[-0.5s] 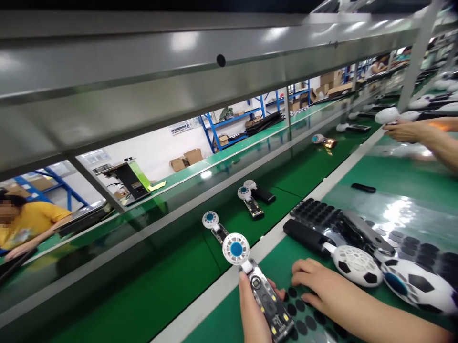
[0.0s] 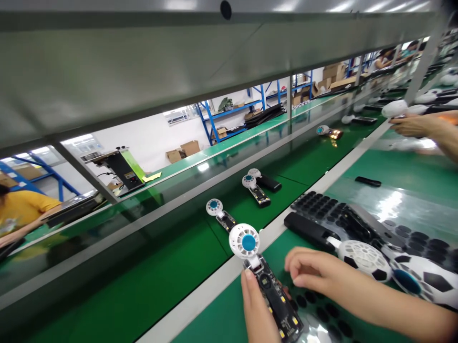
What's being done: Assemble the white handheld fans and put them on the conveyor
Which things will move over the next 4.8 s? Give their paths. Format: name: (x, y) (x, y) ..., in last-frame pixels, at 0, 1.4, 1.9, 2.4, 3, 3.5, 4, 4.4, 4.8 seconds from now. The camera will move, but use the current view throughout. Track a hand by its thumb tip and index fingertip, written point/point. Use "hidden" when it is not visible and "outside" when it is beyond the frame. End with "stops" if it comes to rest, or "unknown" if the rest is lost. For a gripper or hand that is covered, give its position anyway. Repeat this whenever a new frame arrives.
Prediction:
white fan with blue center: (263, 278) (265, 261) (267, 257) (269, 254) (277, 179) stops
white fan with blue center: (255, 191) (255, 191) (275, 172) (281, 167) (269, 246) (263, 290) (270, 289) stops
left hand: (247, 268)/(265, 271) (262, 268)/(251, 262) unknown
right hand: (295, 280)/(298, 285) (280, 274)/(268, 259) (277, 180)/(278, 177) (285, 181)/(284, 166) (287, 286)/(273, 239) (293, 288)/(287, 291) (283, 282)/(287, 291) (279, 286)/(283, 296) (278, 287)/(279, 297)

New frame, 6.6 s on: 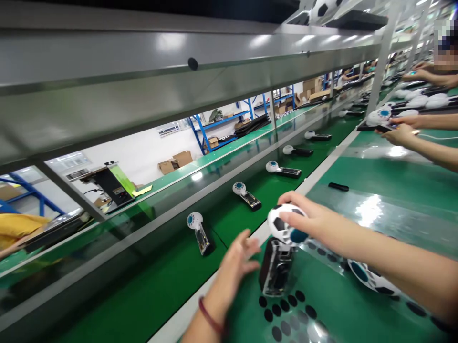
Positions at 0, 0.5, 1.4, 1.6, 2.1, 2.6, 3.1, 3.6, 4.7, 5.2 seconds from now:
soccer-pattern handheld fan: (282, 246) (226, 277) (236, 279) (236, 279) (235, 280) (234, 280) (235, 280) (235, 279) (199, 242) (208, 230)
soccer-pattern handheld fan: (365, 272) (365, 272) (365, 272) (365, 272) (365, 272) (365, 272) (365, 272) (365, 272) (365, 272) (361, 283)
left hand: (241, 242)/(242, 231) (217, 285)/(239, 286) (225, 286)/(236, 283) (226, 285)/(238, 282) (226, 285)/(238, 279) (226, 286)/(236, 273) (230, 287)/(238, 278) (231, 286)/(240, 275) (204, 241)/(202, 239) (304, 299)/(291, 255)
right hand: (279, 211)/(279, 210) (273, 306)/(264, 309) (272, 305)/(267, 304) (273, 308)/(270, 309) (254, 281)/(246, 273) (243, 276)/(245, 286) (244, 279)/(245, 291) (246, 282)/(245, 292) (358, 280)/(343, 243) (431, 241)/(337, 234)

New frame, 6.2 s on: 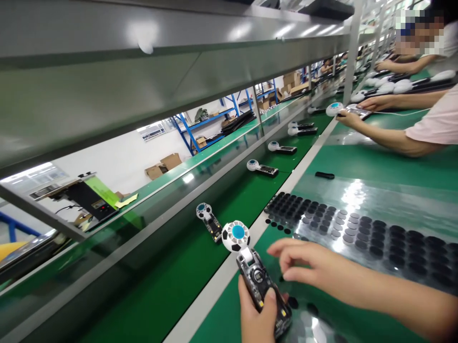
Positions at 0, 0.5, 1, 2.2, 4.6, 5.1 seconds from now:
left hand: (271, 282)/(247, 271) (277, 290)/(251, 270) (279, 295)/(251, 273) (247, 274)/(255, 266) unknown
right hand: (284, 276)/(293, 285) (265, 270)/(272, 286) (272, 277)/(273, 290) (281, 284)/(253, 283) unknown

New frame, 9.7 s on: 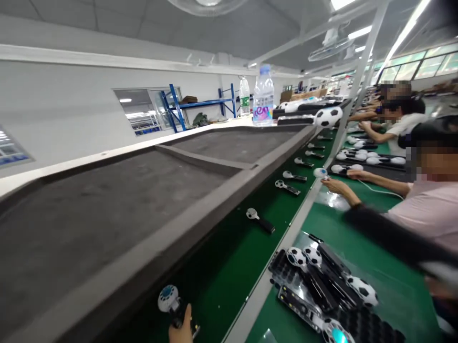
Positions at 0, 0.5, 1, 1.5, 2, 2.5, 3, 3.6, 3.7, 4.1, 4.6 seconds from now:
white fan with blue center: hidden (226, 324) outside outside outside outside outside outside outside outside outside

